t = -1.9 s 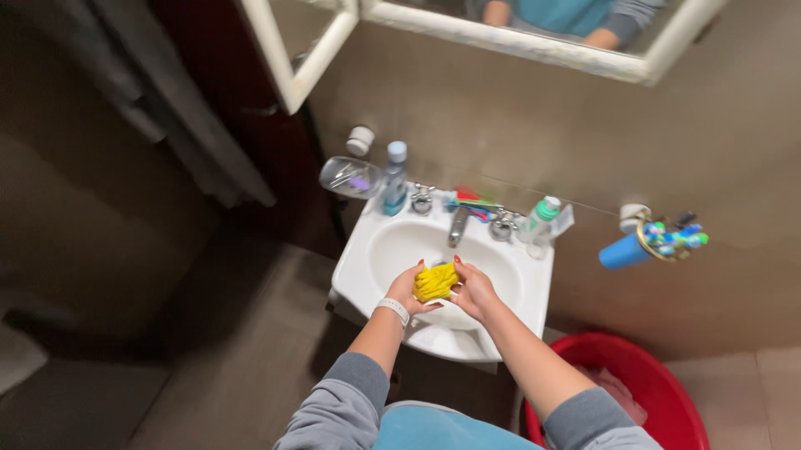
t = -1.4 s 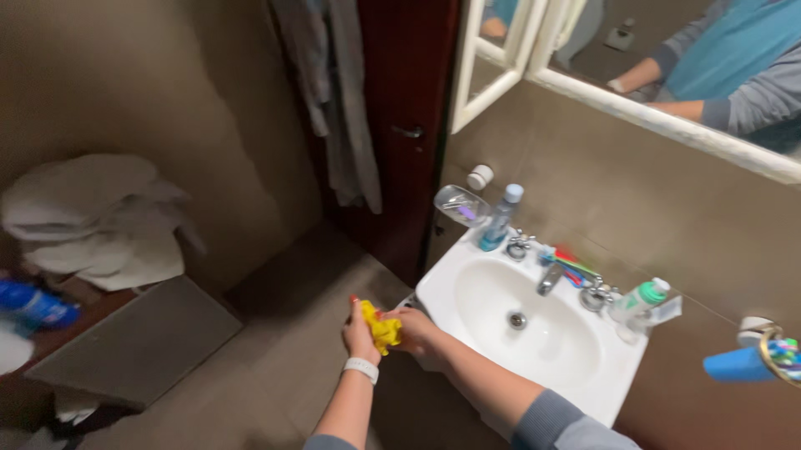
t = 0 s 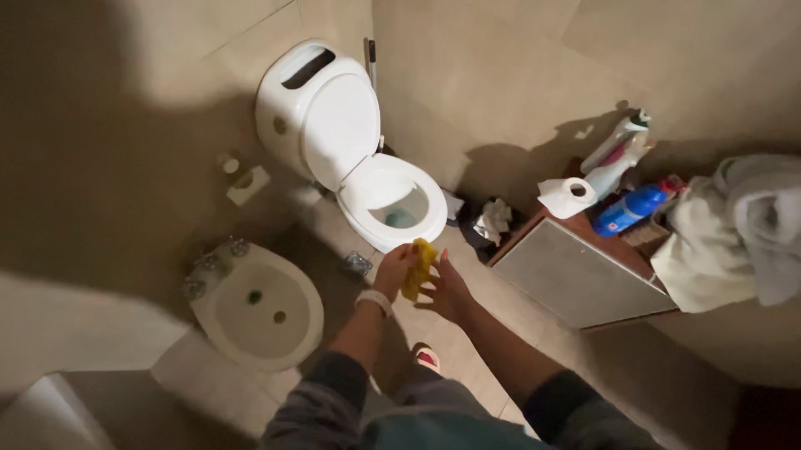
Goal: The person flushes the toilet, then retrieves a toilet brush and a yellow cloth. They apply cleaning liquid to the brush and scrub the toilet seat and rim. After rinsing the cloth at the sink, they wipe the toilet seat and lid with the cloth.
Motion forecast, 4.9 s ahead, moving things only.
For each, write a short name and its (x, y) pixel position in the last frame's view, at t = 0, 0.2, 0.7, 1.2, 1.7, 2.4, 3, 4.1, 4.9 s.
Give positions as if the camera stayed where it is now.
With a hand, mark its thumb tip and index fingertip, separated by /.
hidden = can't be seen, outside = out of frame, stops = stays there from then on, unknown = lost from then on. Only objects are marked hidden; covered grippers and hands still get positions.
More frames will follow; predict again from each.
yellow cloth: (419, 267) (420, 227) (398, 216) (413, 226) (369, 209) (382, 223) (366, 210) (348, 103) (348, 114)
left hand: (419, 251)/(422, 250) (421, 240)/(428, 236) (336, 155)/(335, 153) (306, 142)/(304, 129) stops
right hand: (445, 246)/(419, 252) (443, 217)/(415, 216) (422, 206)/(400, 202) (413, 231)/(421, 220) (356, 220)/(358, 202) (381, 227)/(373, 213) (353, 219)/(358, 201) (350, 96)/(351, 97) (349, 118)/(347, 111)

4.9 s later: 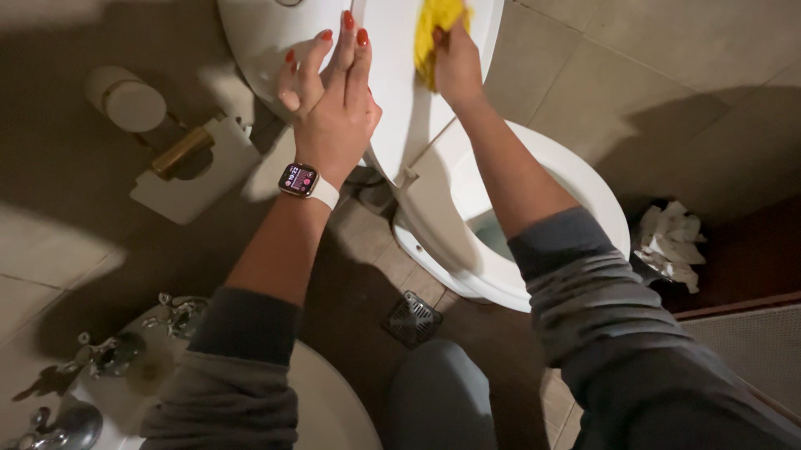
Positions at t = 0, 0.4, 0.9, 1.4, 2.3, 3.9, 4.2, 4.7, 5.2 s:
yellow cloth: (437, 35) (405, 141) outside (407, 3) (428, 10) (441, 2) (435, 119) (392, 89) outside
left hand: (351, 82)/(360, 41) (353, 88)/(359, 45) (356, 91)/(362, 42) (355, 95)/(360, 44) (356, 99)/(361, 45) (358, 99)/(360, 47) (362, 103)/(362, 47) (371, 108)/(365, 53) (371, 115)/(364, 55)
right hand: (439, 42)/(435, 29) (400, 153)/(408, 146) outside unknown

